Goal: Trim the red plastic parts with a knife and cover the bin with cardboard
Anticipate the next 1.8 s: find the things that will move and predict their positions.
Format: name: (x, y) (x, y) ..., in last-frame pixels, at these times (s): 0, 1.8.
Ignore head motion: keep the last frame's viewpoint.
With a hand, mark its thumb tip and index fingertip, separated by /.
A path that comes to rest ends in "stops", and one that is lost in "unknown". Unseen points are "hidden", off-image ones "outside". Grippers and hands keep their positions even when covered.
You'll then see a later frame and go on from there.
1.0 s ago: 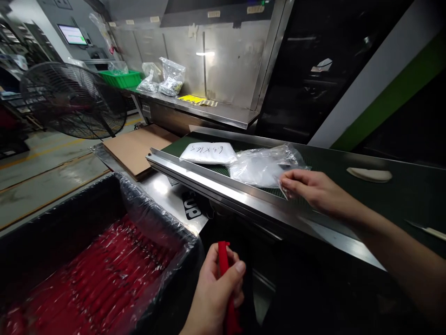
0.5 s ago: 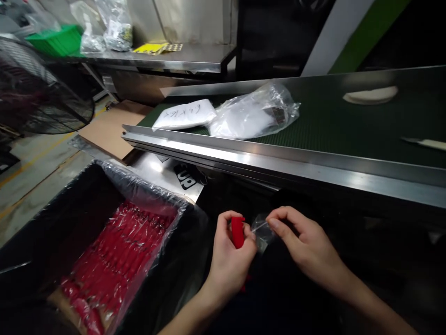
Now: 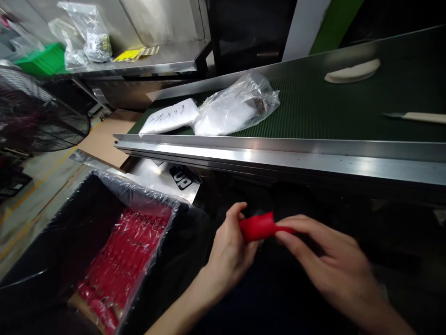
red plastic part: (256, 228) (216, 251)
left hand: (252, 237)/(244, 207) (231, 278)/(214, 237)
right hand: (282, 239)/(276, 234) (230, 255)/(227, 246)

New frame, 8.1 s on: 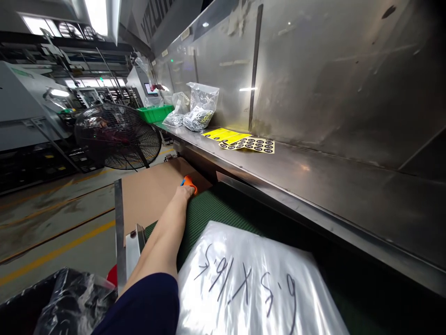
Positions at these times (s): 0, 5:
orange tape dispenser: (189, 185) (164, 203)

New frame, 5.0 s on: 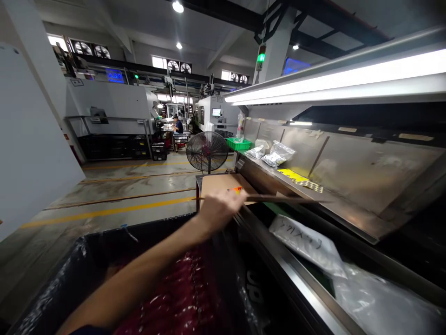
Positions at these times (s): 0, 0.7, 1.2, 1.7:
brown cardboard sheet: (268, 197) (123, 292) (148, 305) (180, 262)
left hand: (236, 201)/(241, 195) outside outside/(234, 312) unknown

